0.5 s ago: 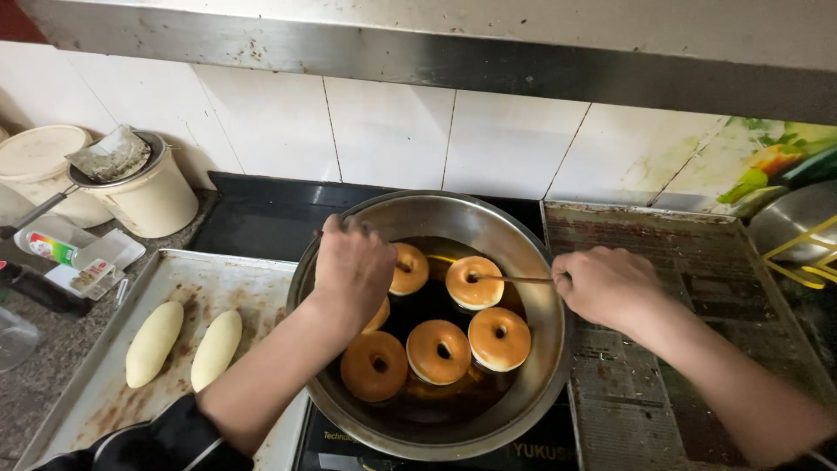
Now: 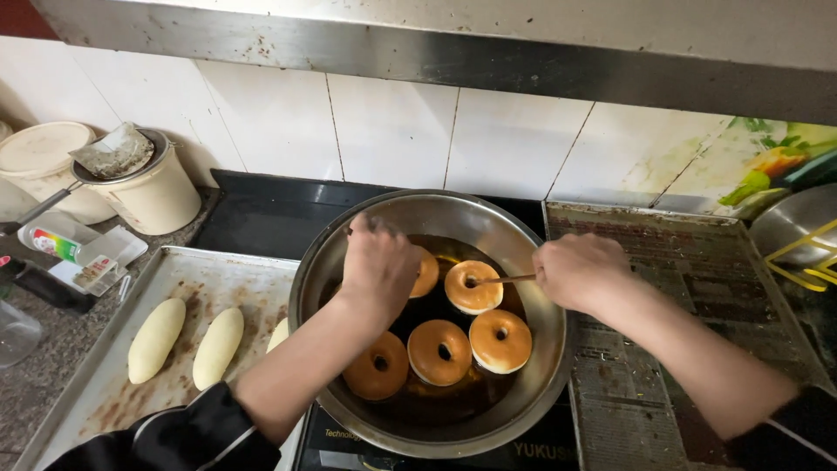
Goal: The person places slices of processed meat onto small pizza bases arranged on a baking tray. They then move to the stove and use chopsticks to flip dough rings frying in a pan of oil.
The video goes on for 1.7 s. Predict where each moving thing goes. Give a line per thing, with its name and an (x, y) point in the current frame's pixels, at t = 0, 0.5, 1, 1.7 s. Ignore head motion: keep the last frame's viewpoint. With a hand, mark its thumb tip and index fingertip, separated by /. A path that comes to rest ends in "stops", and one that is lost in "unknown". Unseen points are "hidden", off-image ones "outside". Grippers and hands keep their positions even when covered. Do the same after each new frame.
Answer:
wooden chopstick: (408, 267) (414, 269) (385, 255) (368, 240)
wooden chopstick: (510, 279) (510, 270) (517, 260) (528, 246)
golden fried dough ring: (418, 272) (427, 273) (435, 253) (426, 233)
golden fried dough ring: (473, 285) (480, 277) (470, 252) (476, 234)
left hand: (395, 268)/(387, 267) (381, 268)/(380, 270) (350, 268)/(364, 260) (315, 255)/(345, 248)
right hand: (541, 275)/(544, 281) (537, 270)/(542, 276) (559, 269)/(548, 274) (572, 263)/(563, 263)

